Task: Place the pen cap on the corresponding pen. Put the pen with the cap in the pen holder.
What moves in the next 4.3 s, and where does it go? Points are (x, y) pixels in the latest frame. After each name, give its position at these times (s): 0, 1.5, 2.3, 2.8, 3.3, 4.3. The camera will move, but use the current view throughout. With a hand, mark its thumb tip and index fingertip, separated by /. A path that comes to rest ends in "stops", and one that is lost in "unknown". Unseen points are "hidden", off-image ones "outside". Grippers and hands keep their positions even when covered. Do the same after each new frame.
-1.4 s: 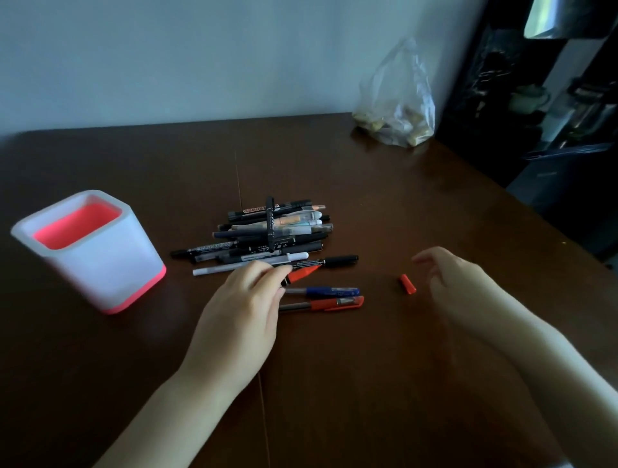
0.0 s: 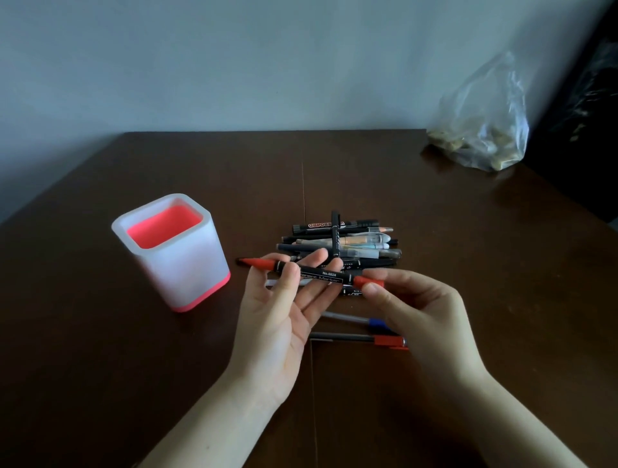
white and pink pen holder: (174, 253) (174, 253) (174, 253) (174, 253) (174, 253) (246, 312)
black marker with red ends: (311, 272) (319, 296) (328, 306) (342, 308) (339, 275) (314, 218)
small red pen cap: (369, 283) hidden hidden hidden (294, 267) (248, 206)
large red pen cap: hidden (400, 263) (369, 285) (367, 295) (402, 286) hidden
red gel pen: (359, 340) (359, 340) (359, 340) (359, 340) (359, 340) (342, 187)
blue gel pen: (355, 320) (355, 320) (355, 320) (355, 320) (355, 320) (310, 237)
left hand: (299, 266)/(299, 259) (334, 289)/(339, 259) (352, 310)/(355, 284) (344, 313)/(356, 315) (292, 269)/(280, 212) (259, 340)/(185, 255)
right hand: (368, 292)/(359, 273) (413, 268)/(405, 241) (378, 289)/(372, 267) (379, 300)/(372, 278) (388, 287)/(370, 265) (344, 232)/(363, 262)

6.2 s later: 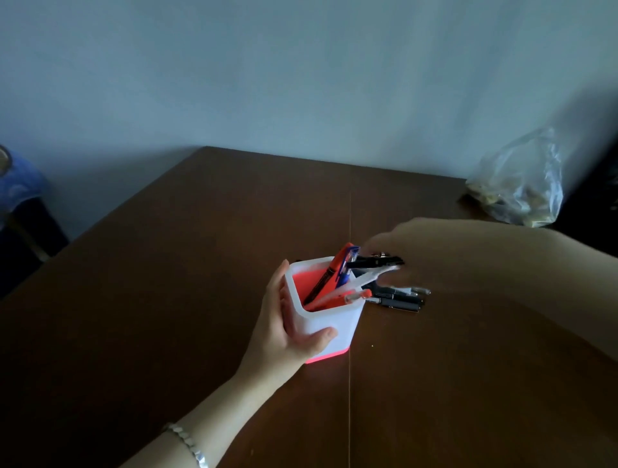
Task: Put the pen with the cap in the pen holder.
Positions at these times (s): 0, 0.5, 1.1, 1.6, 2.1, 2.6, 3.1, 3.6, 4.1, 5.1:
white and pink pen holder: (323, 314) (324, 313) (323, 310) (325, 312) (324, 311) (325, 311) (323, 312) (325, 311) (326, 311) (301, 302)
white pen: (359, 282) (342, 291) (342, 291) (342, 291) (342, 291) (342, 291) hidden hidden hidden hidden
slim black marker: (372, 262) (340, 262) (320, 285) (320, 285) (320, 285) (320, 285) (320, 285) (320, 285) (320, 285) hidden
bunch of black and clear pens: hidden hidden (387, 285) (386, 285) (422, 291) (429, 208) (329, 283) (327, 271) stops
pair of black gel pens: hidden hidden (389, 297) (389, 297) (389, 297) (389, 297) (391, 307) (393, 314) (406, 238) (299, 258)
left hand: (337, 333)/(293, 265) (340, 331)/(294, 261) (342, 329)/(304, 255) (339, 330)/(295, 257) (339, 329)/(293, 259) (343, 331)/(302, 258) (341, 327)/(303, 258) (338, 328)/(293, 259) (342, 326)/(303, 256) (317, 310)/(278, 247)
right hand: (369, 269)/(358, 259) (344, 252)/(337, 252) (365, 254)/(376, 254) (385, 302)/(392, 282) (424, 307)/(431, 311) (456, 168)/(434, 180) (328, 251)/(308, 236) (401, 325)/(407, 306) (415, 237)/(381, 243) (343, 300)/(344, 281)

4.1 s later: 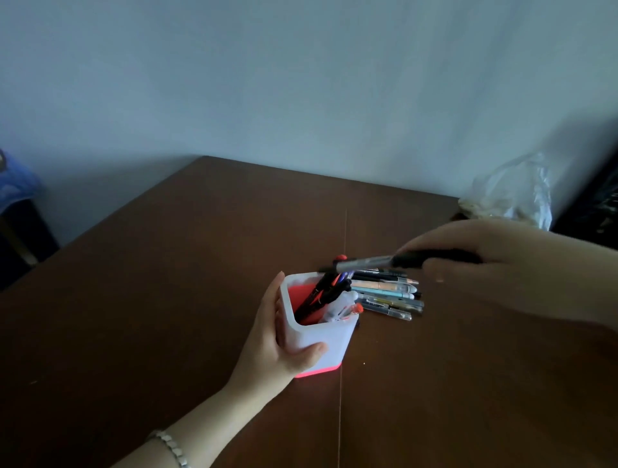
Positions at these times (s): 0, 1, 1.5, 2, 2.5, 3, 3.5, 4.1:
white and pink pen holder: (319, 327) (295, 317) (308, 316) stops
pair of black gel pens: (401, 261) (294, 272) stops
black pen and clear pen pair: hidden (349, 318) (373, 318) (423, 266) (312, 270) (316, 276) stops
bunch of clear gel pens: (389, 307) (389, 307) (389, 307) (389, 307) (389, 307) (389, 307) (377, 307) (407, 297)
left hand: (335, 344)/(298, 271) (310, 327)/(273, 261) (323, 326)/(280, 260) (319, 325)/(277, 262) (322, 323)/(278, 265) (321, 324)/(284, 262) (317, 323)/(279, 262) (317, 324)/(279, 265)
right hand: (410, 258)/(376, 262) (336, 316)/(338, 296) (380, 321)/(377, 307) (443, 282)/(418, 268) (305, 247)/(307, 255) (400, 281)/(414, 266) (356, 307)/(369, 292) (408, 325)/(405, 322)

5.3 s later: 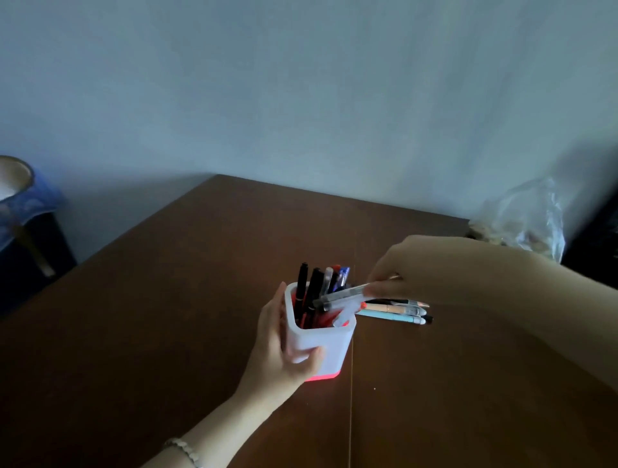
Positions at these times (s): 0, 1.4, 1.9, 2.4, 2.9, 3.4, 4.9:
bunch of clear gel pens: (355, 294) (331, 295) (334, 301) stops
bunch of peach, light blue and black pens: (394, 313) (394, 313) (394, 314) (401, 334) (452, 320) (466, 323) (459, 326)
black pencil with clear cap: hidden hidden (385, 301) (391, 311) (370, 384) stops
right hand: (352, 285)/(369, 292) (320, 253)/(313, 228) (402, 324)/(401, 301) (421, 351)/(412, 317) (461, 319)/(457, 320) (454, 310)/(443, 307) (453, 296)/(454, 294)

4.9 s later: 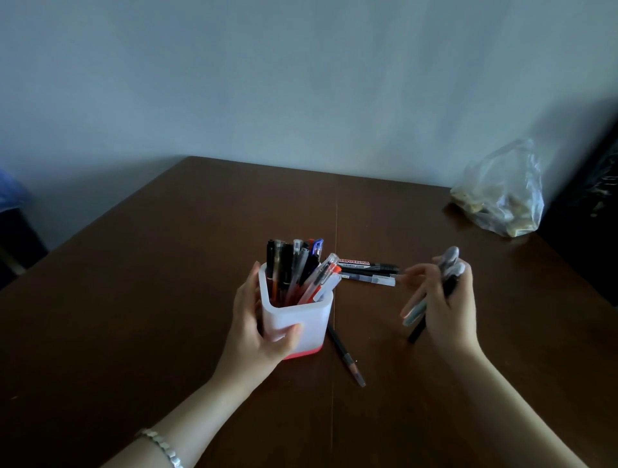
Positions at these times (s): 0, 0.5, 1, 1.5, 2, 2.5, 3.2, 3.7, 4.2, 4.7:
bunch of peach, light blue and black pens: (433, 292) (390, 201) (276, 282) stops
black pencil with clear cap: (347, 357) (347, 357) (347, 357) (343, 357) (354, 226) (284, 275) hidden hidden hidden hidden
gray pen and black pencil pair: (369, 277) (369, 277) (369, 277) (369, 277) (369, 277) (369, 277) (365, 288) (369, 230) (291, 270) (301, 280)
right hand: (430, 262)/(430, 260) (389, 162)/(383, 163) (284, 264)/(269, 248) (336, 350)/(354, 341) (361, 201)/(369, 216) (291, 283)/(291, 269) (375, 291)/(370, 282) (392, 220)/(374, 213) (288, 263)/(287, 249) (376, 220)/(369, 208)

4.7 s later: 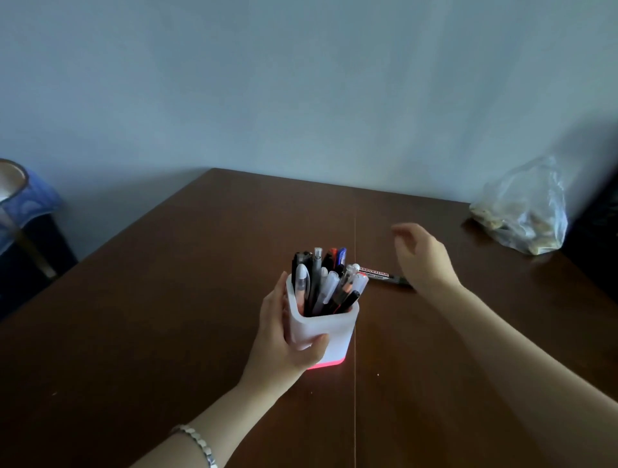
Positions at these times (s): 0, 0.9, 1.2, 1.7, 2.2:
white and pink pen holder: (322, 324) (322, 324) (317, 328) (319, 329) (319, 309)
black marker with printed label: (381, 276) (377, 241) (320, 278) (311, 281) (313, 276)
left hand: (332, 335)/(291, 272) (332, 332)/(292, 271) (334, 327)/(295, 272) (334, 326)/(297, 280) (323, 319)/(293, 265)
right hand: (399, 235)/(391, 222) (364, 222)/(384, 176) (308, 280)/(315, 254) (285, 279)/(280, 234) (326, 328)/(331, 286)

